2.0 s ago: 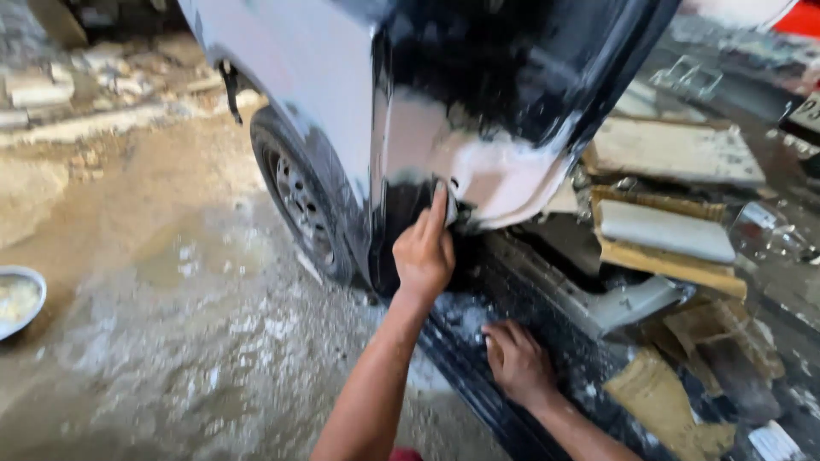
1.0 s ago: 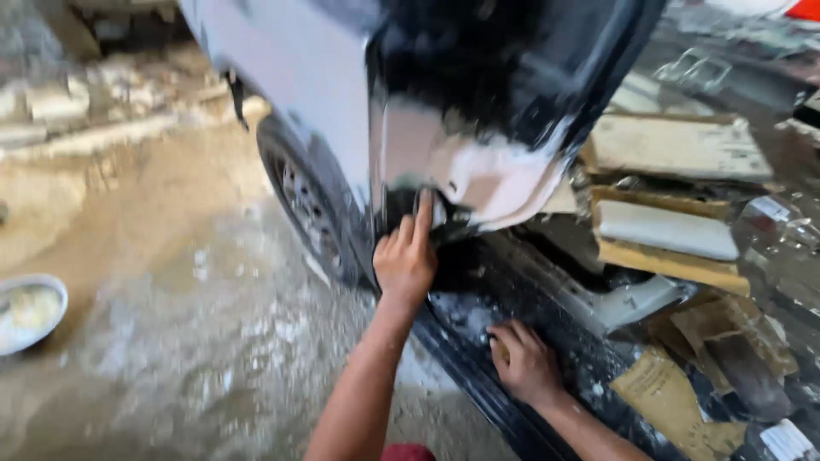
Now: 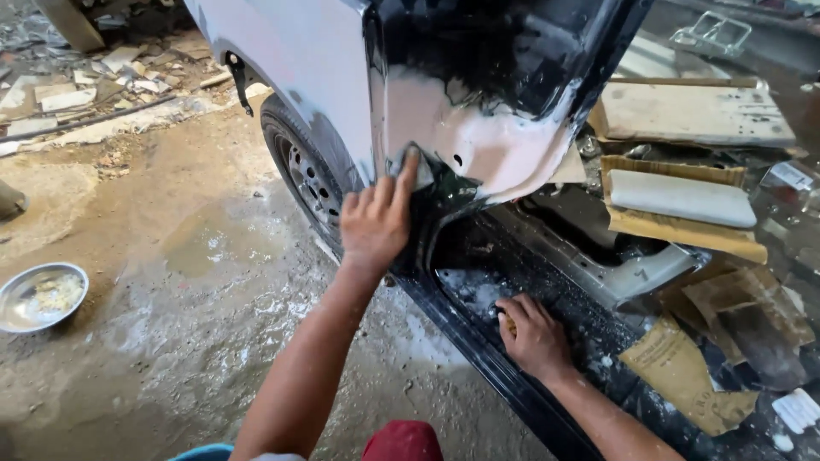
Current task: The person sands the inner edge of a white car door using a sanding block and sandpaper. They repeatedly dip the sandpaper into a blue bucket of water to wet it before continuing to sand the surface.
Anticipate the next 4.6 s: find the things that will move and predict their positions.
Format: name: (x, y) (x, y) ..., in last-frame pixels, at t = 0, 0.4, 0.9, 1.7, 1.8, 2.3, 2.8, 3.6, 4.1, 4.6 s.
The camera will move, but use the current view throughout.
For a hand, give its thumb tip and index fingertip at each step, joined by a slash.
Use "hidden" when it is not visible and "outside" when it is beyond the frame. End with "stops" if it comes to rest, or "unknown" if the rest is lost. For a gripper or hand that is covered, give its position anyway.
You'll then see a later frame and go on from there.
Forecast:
folded grey sandpaper: (418, 170) (439, 203) (323, 312) (263, 319) (263, 321) (301, 282) (339, 279) (352, 266) (384, 199) (381, 187)
yellow-brown sponge: (510, 327) (509, 325) hidden hidden hidden (320, 302) (330, 309) (325, 321) (343, 299) (343, 303)
left hand: (400, 217)/(415, 159) (419, 217)/(438, 187) (322, 323)/(327, 315) (263, 315)/(263, 321) (264, 313)/(265, 318) (284, 274)/(299, 267) (328, 274)/(334, 287) (348, 293)/(338, 313) (353, 305)/(342, 316) (353, 307)/(341, 319)
right hand: (502, 318)/(499, 304) (495, 319)/(496, 304) (422, 336)/(417, 341) outside outside/(154, 458) (292, 317)/(315, 265) (340, 284)/(350, 292) (338, 267)/(350, 262) (370, 201)/(372, 192) (369, 194)/(371, 182)

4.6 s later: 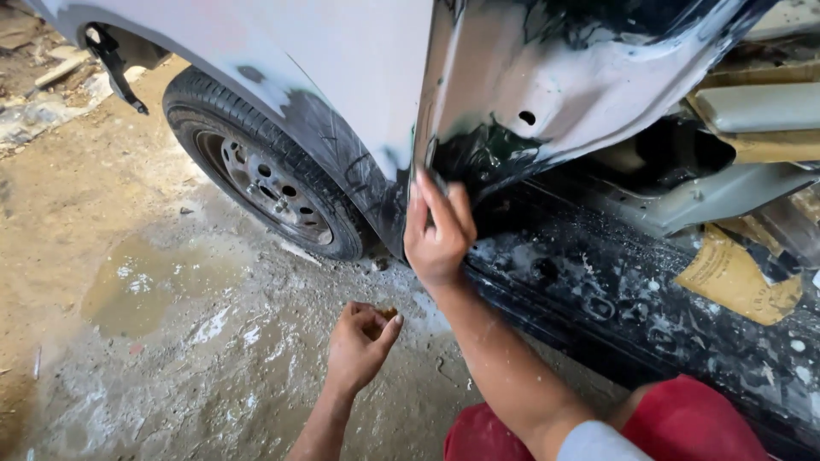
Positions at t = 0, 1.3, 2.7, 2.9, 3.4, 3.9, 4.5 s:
folded grey sandpaper: (433, 173) (466, 17) (506, 130) (499, 138) (495, 142) (499, 146) (498, 129)
right hand: (417, 187)/(421, 170) (458, 77)/(452, 41) (516, 152)/(505, 140) (508, 163)/(515, 163) (508, 163)/(522, 164) (513, 170)/(523, 174) (509, 162)/(522, 162)

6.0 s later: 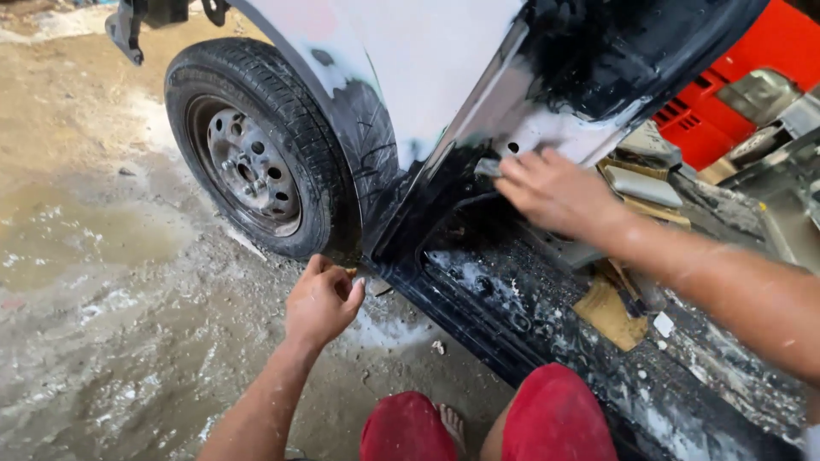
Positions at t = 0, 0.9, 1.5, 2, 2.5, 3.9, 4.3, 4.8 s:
folded grey sandpaper: (488, 168) hidden hidden hidden hidden (366, 272) (365, 264) (353, 265)
yellow-brown sponge: (348, 273) (345, 264) (342, 271) (341, 270) (341, 270) (355, 312) (366, 291) (513, 125)
left hand: (364, 283)/(349, 295) (360, 280)/(346, 293) (356, 281)/(340, 292) (357, 286)/(341, 297) (355, 282)/(342, 293) (351, 268)/(358, 293) (353, 265)/(366, 270) (339, 262)/(352, 267)
right hand: (512, 187)/(497, 174) (503, 161)/(510, 158) (509, 154)/(514, 155) (507, 158)/(513, 159) (506, 156)/(513, 159) (373, 284)/(359, 261) (349, 321)/(352, 248) (502, 126)/(512, 105)

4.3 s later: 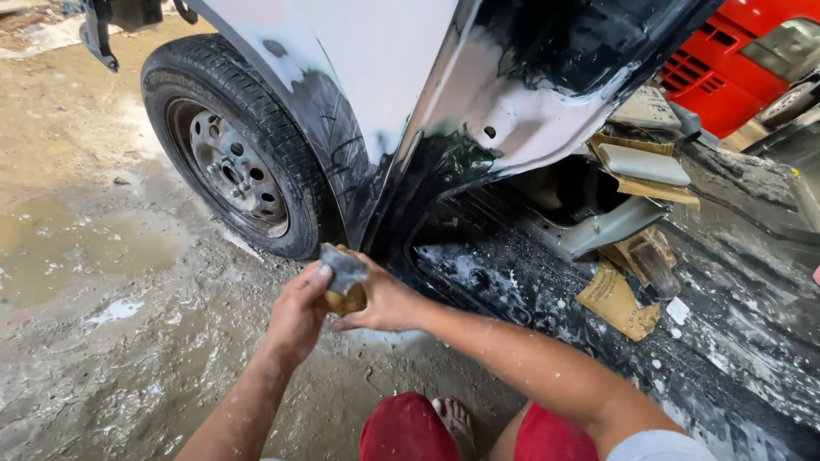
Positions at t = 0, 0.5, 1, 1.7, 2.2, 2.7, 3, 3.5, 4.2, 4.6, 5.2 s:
folded grey sandpaper: (342, 269) (333, 270) (337, 272) (336, 273) (337, 273) (337, 275) (351, 282) (324, 285) (169, 258) (361, 252) (428, 235)
yellow-brown sponge: (345, 297) (486, 110) hidden hidden hidden hidden hidden hidden hidden (418, 264) (470, 280)
left hand: (328, 271)/(343, 275) (317, 267)/(333, 271) (325, 272)/(331, 283) (324, 271)/(330, 280) (327, 273)/(327, 290) (330, 274)/(328, 294) (345, 280)/(342, 294) (319, 284)/(308, 290) (161, 261)/(157, 277) (361, 256)/(350, 265) (433, 235)/(428, 235)
right hand: (327, 330)/(329, 253) (475, 111)/(483, 87) (443, 225)/(425, 184) (461, 205)/(464, 143) (458, 195)/(477, 122) (460, 200)/(471, 132) (427, 264)/(413, 220) outside outside/(305, 450) (391, 262)/(389, 239) (453, 278)/(444, 264)

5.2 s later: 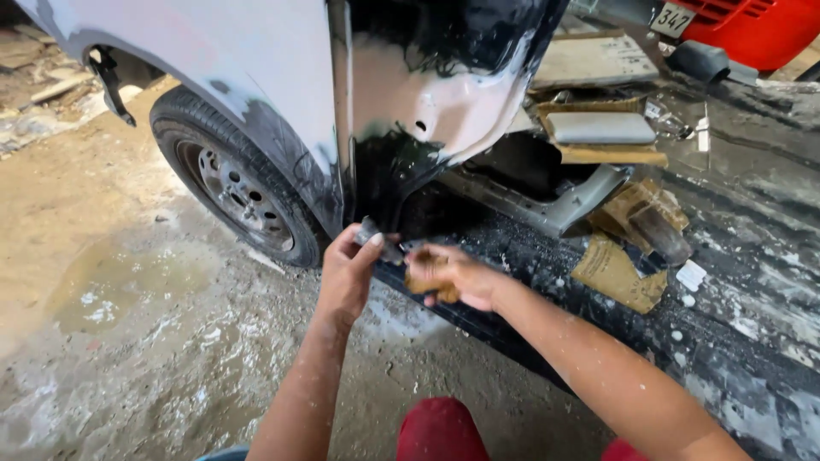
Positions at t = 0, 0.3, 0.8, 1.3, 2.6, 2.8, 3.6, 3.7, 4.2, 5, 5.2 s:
folded grey sandpaper: (378, 239) (361, 232) (401, 123) (413, 134) (415, 137) (414, 139) (410, 114) (415, 148) (410, 117) (415, 138) (417, 138)
yellow-brown sponge: (432, 277) (413, 186) (549, 203) (595, 64) (601, 68) (603, 66) (598, 51) (598, 77) (598, 65) (600, 73) (605, 74)
left hand: (381, 239)/(380, 240) (375, 231)/(364, 229) (405, 140)/(402, 136) (419, 141)/(415, 133) (416, 140)/(417, 130) (416, 144)/(416, 133) (417, 147)/(414, 134) (418, 146)/(415, 135) (410, 138)/(414, 127) (416, 135)/(415, 126) (418, 136)/(416, 127)
right hand: (411, 278)/(407, 264) (414, 197)/(403, 181) (557, 223)/(551, 220) (584, 64)/(589, 51) (586, 77)/(588, 57) (585, 76)/(588, 53) (585, 78)/(589, 54) (584, 81)/(588, 58) (583, 76)/(586, 55) (585, 77)/(592, 54) (588, 76)/(594, 55)

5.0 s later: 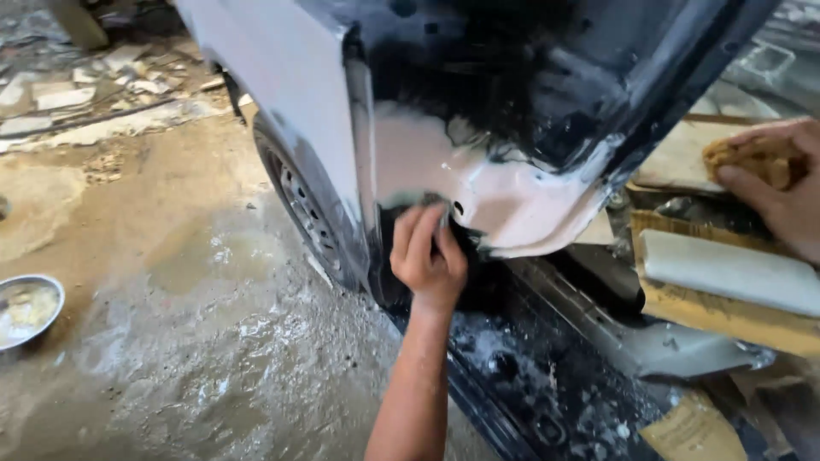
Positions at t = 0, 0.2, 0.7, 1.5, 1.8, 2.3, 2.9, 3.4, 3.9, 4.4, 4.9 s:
folded grey sandpaper: (438, 207) (440, 208) (435, 195) (434, 176) (439, 198) (442, 200) (443, 182) (447, 178) (447, 159) (429, 213) hidden
yellow-brown sponge: (751, 161) (757, 164) (750, 152) (756, 148) (765, 149) (751, 157) (755, 151) (753, 152) (752, 154) (746, 146) (751, 151)
left hand: (440, 205)/(444, 193) (441, 207)/(443, 196) (434, 203)/(437, 193) (435, 204)/(437, 189) (438, 208)/(445, 196) (442, 204)/(446, 191) (444, 200)/(449, 186) (449, 196)/(452, 183) (445, 178)/(456, 163) (436, 223)/(446, 213) (429, 255)/(443, 166)

